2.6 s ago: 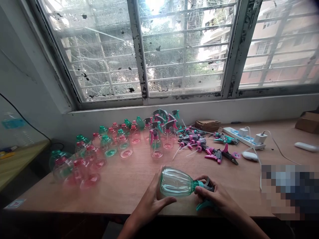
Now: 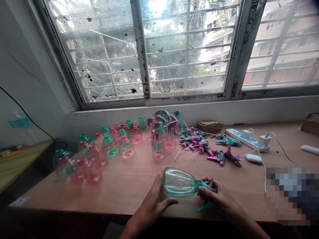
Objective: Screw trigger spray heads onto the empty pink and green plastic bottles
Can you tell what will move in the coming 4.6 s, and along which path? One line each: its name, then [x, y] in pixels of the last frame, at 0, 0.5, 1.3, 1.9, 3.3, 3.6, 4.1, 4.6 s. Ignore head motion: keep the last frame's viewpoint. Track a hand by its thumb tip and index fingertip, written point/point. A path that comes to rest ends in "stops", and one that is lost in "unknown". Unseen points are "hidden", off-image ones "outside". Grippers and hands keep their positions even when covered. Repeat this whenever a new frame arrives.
left hand: [175, 198]/[166, 167] [175, 199]/[165, 167] [172, 197]/[164, 166] [176, 204]/[164, 167] [178, 204]/[165, 167] [176, 203]/[164, 167] [176, 201]/[166, 167] [174, 197]/[166, 167]

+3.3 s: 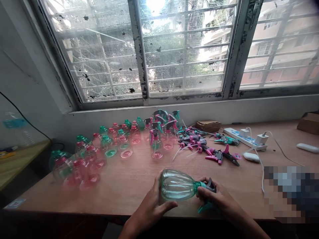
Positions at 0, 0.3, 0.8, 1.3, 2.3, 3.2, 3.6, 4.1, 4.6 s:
left hand: [177, 203]/[163, 167] [175, 203]/[163, 167] [175, 200]/[165, 167] [172, 197]/[164, 167] [172, 197]/[164, 168] [172, 196]/[164, 168] [175, 200]/[165, 168] stops

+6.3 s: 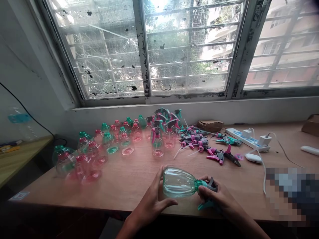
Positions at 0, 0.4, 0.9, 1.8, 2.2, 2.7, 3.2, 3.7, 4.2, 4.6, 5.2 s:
left hand: [176, 202]/[165, 165] [175, 200]/[164, 165] [176, 197]/[167, 166] [173, 196]/[164, 165] [174, 197]/[165, 165] [175, 200]/[164, 164] [173, 198]/[163, 164] [173, 198]/[163, 165] [175, 201]/[163, 164] [174, 200]/[164, 164] [176, 203]/[165, 166]

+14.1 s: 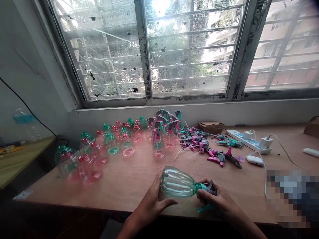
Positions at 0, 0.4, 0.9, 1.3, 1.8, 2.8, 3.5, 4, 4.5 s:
left hand: [175, 200]/[167, 168] [174, 200]/[166, 167] [174, 200]/[165, 167] [173, 197]/[166, 167] [174, 197]/[165, 166] [175, 197]/[168, 168] [172, 191]/[168, 167] [174, 199]/[167, 167] [175, 200]/[164, 165]

